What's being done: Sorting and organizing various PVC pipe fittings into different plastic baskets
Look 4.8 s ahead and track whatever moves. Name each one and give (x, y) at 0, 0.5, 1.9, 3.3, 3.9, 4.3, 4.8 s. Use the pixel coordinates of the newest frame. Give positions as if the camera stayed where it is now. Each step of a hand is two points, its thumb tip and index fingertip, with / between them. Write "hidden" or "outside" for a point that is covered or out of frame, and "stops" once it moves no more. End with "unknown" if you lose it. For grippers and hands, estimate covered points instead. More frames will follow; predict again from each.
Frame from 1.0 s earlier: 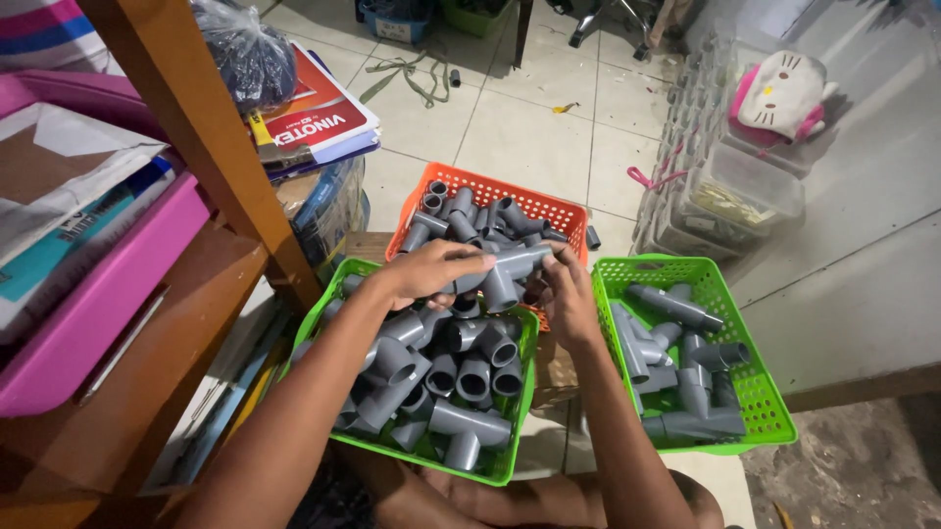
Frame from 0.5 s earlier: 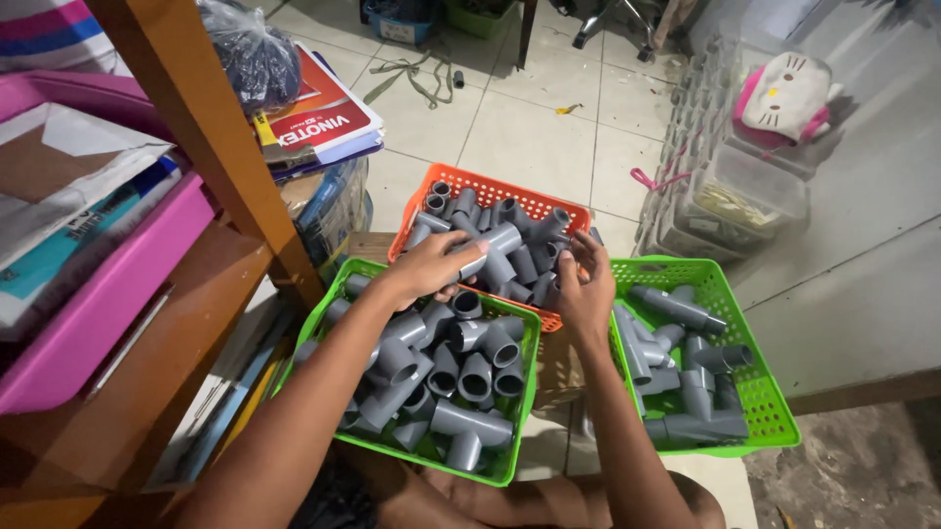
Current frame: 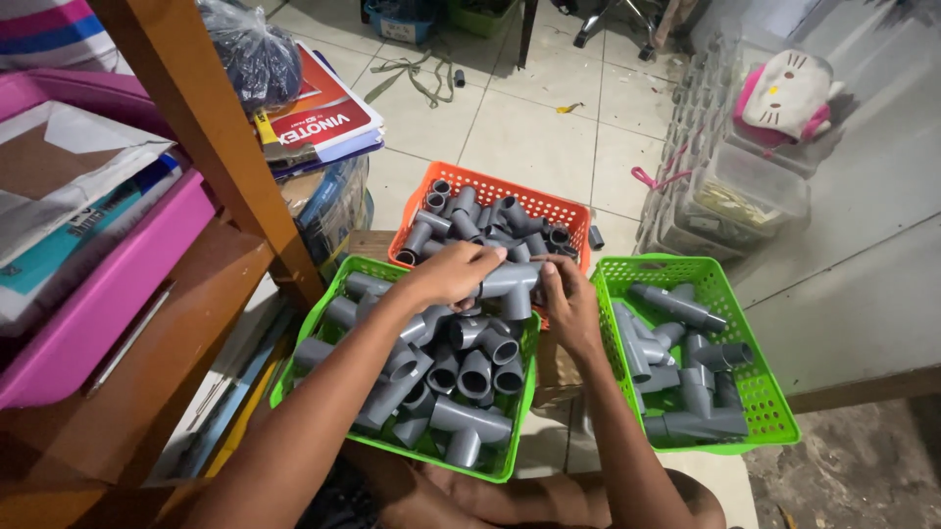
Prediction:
gray PVC tee fitting: (510, 284) (560, 247) (430, 416) (429, 435) stops
gray PVC tee fitting: (679, 307) (679, 307) (679, 307) (667, 297) (527, 268) (465, 266) (440, 261)
left hand: (498, 251)/(497, 275) (498, 204)/(498, 190) (434, 286)/(425, 259) (435, 294)/(424, 266) (449, 257)/(451, 243) (448, 261)/(451, 248) (421, 239)/(420, 250)
right hand: (549, 266)/(535, 255) (615, 258)/(599, 250) (477, 436)/(454, 399) (672, 318)/(670, 289) (537, 302)/(545, 255) (497, 288)/(509, 249) (518, 265)/(534, 230)

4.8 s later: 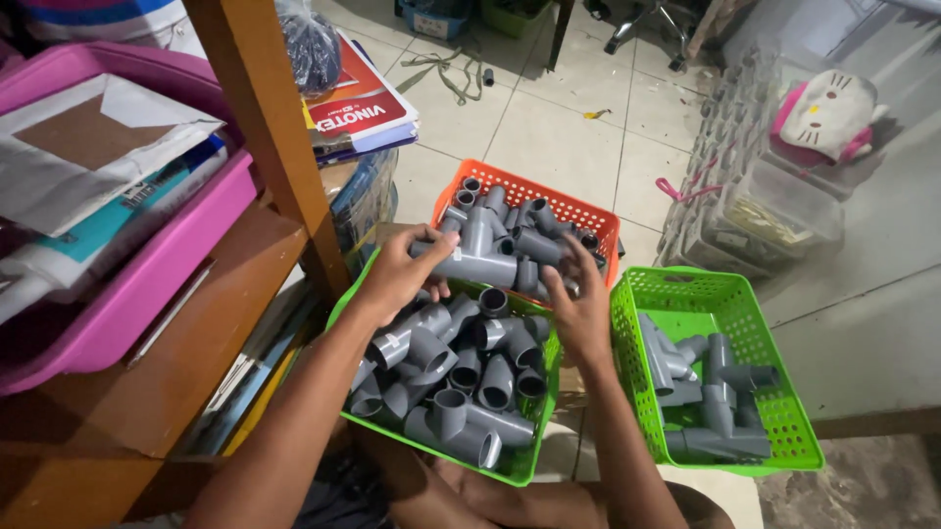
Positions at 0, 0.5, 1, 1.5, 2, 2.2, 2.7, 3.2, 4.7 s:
gray PVC tee fitting: (472, 259) (496, 319) (490, 293) (555, 294) (555, 322) (521, 336) (486, 343) hidden hidden
gray PVC tee fitting: (657, 356) (657, 356) (657, 356) (657, 356) (657, 356) (657, 356) (657, 356) (657, 356) (688, 347)
left hand: (455, 236)/(451, 247) (484, 257)/(484, 284) (454, 230)/(468, 266) (470, 203)/(461, 218) (448, 271)/(452, 255) (443, 308)/(444, 281) (449, 324)/(453, 294) (529, 327)/(512, 288) (539, 322)/(528, 289)
right hand: (549, 268)/(567, 235) (537, 265)/(516, 286) (547, 295)/(540, 265) (559, 318)/(587, 268) (565, 352)/(581, 312) (526, 393)/(532, 352) (595, 386)/(607, 347) (667, 397)/(668, 348) (709, 393)/(717, 341)

